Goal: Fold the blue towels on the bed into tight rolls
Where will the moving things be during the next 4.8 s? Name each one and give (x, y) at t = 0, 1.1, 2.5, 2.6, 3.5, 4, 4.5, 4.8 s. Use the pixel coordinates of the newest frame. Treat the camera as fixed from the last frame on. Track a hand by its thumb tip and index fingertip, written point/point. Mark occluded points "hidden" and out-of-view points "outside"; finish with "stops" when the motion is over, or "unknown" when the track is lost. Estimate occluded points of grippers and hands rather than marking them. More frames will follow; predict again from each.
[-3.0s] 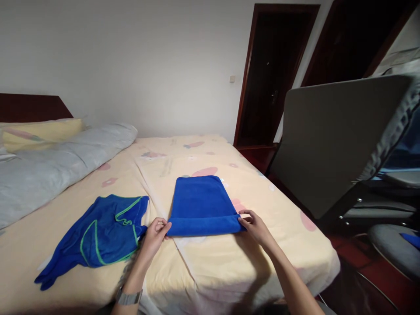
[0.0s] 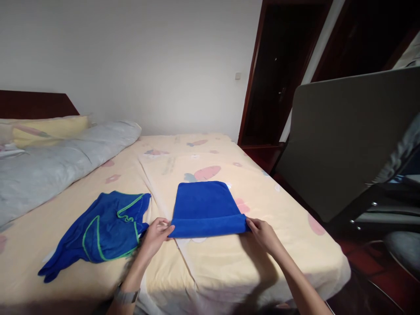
left hand: (175, 225)/(168, 224) (192, 247)/(198, 227) (201, 249)/(206, 230) (207, 249)/(211, 229) (184, 247)/(193, 236) (166, 244)/(178, 232) (172, 221)/(174, 220) (175, 217)/(173, 219)
right hand: (246, 218)/(241, 222) (232, 235)/(228, 217) (221, 241)/(213, 224) (212, 245)/(206, 227) (245, 239)/(231, 225) (250, 240)/(233, 223) (242, 210)/(236, 205) (238, 211)/(235, 211)

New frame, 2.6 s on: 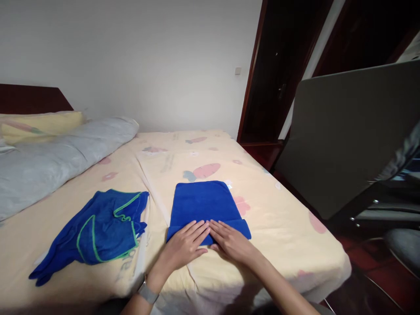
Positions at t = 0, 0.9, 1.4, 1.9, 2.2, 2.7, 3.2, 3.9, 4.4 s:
plain blue towel: (205, 212) (205, 214) (204, 215) (203, 204) (203, 203) (203, 202) (204, 205) (205, 207) (204, 209)
left hand: (207, 249)/(211, 228) (183, 247)/(192, 236) (165, 244)/(177, 231) (170, 220)/(173, 219) (174, 216)/(172, 218) (176, 212)/(174, 213) (171, 214)/(170, 215) (194, 233)/(200, 222) (180, 231)/(189, 223)
right hand: (212, 245)/(206, 226) (246, 238)/(232, 224) (251, 239)/(233, 222) (243, 209)/(236, 203) (239, 209)/(235, 209) (236, 207)/(233, 207) (242, 210)/(240, 206) (206, 230)/(199, 217) (233, 226)/(224, 215)

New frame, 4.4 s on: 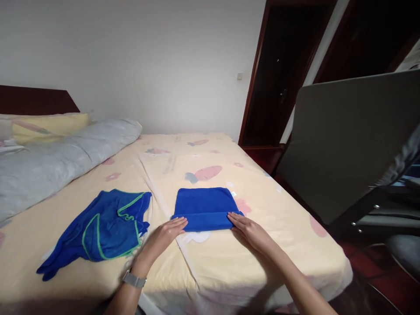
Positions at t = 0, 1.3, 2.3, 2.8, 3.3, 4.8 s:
plain blue towel: (206, 210) (205, 211) (208, 219) (208, 217) (207, 223) (207, 222)
left hand: (182, 231)/(191, 223) (180, 232)/(186, 219) (169, 233)/(176, 227) (178, 224)/(174, 211) (173, 230)/(174, 227) (176, 236)/(181, 228)
right hand: (234, 227)/(225, 216) (236, 227)/(228, 213) (253, 230)/(240, 222) (244, 217)/(241, 207) (245, 223)/(238, 218) (246, 232)/(235, 220)

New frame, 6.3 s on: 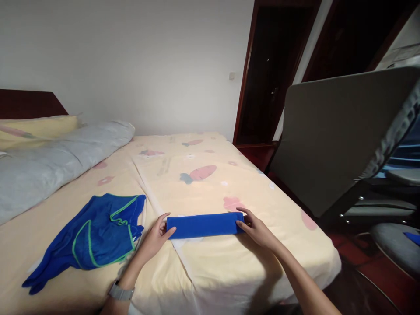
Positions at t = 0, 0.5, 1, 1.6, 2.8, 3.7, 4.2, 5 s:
plain blue towel: (204, 226) (203, 225) (203, 222) (206, 223) (210, 220) (206, 229) (206, 229) (211, 233)
left hand: (174, 227)/(171, 214) (185, 236)/(189, 220) (175, 234)/(181, 219) (184, 238)/(188, 218) (177, 225)/(182, 215) (180, 241)/(180, 224) (174, 234)/(174, 220) (178, 250)/(179, 230)
right hand: (239, 220)/(236, 210) (221, 231)/(214, 216) (232, 227)/(225, 213) (241, 228)/(228, 213) (244, 214)/(239, 206) (243, 222)/(241, 205) (244, 219)/(242, 218) (244, 227)/(244, 227)

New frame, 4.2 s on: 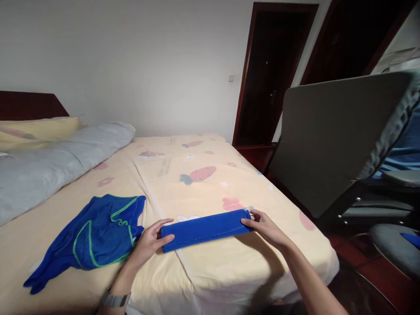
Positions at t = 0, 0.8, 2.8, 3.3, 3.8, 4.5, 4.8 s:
blue towel with green trim: (98, 232) (98, 232) (98, 232) (98, 232) (96, 233) (116, 233) (160, 256)
left hand: (174, 234)/(174, 221) (178, 250)/(179, 230) (195, 240)/(196, 239) (197, 245)/(197, 244) (123, 229)/(116, 231) (158, 231)/(160, 234) (208, 262)/(210, 277)
right hand: (243, 219)/(241, 218) (243, 227)/(243, 227) unknown

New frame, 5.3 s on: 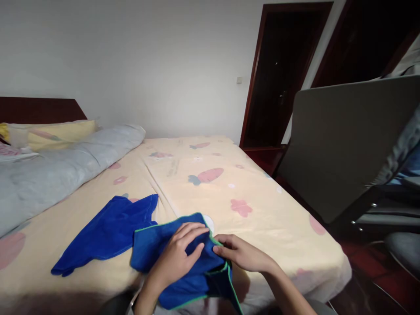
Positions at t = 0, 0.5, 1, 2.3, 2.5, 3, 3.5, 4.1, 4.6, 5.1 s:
blue towel with green trim: (185, 262) (188, 266) (208, 262) outside (213, 215) (212, 149) (212, 203) (212, 204) (212, 205) (213, 211)
left hand: (205, 244)/(212, 237) (197, 238)/(198, 240) (197, 247)/(197, 245) (124, 204)/(116, 202) (155, 97)/(146, 98) (166, 159)/(163, 160) (169, 243)/(172, 244) (171, 230)/(169, 233) (170, 227)/(168, 227) unknown
right hand: (213, 250)/(212, 255) (224, 248)/(216, 242) (254, 229)/(245, 224) (343, 194)/(333, 196) (271, 87)/(272, 96) (271, 163)/(266, 164) (265, 231)/(264, 238) (258, 219)/(258, 226) (262, 226)/(266, 235) (262, 235)/(266, 243)

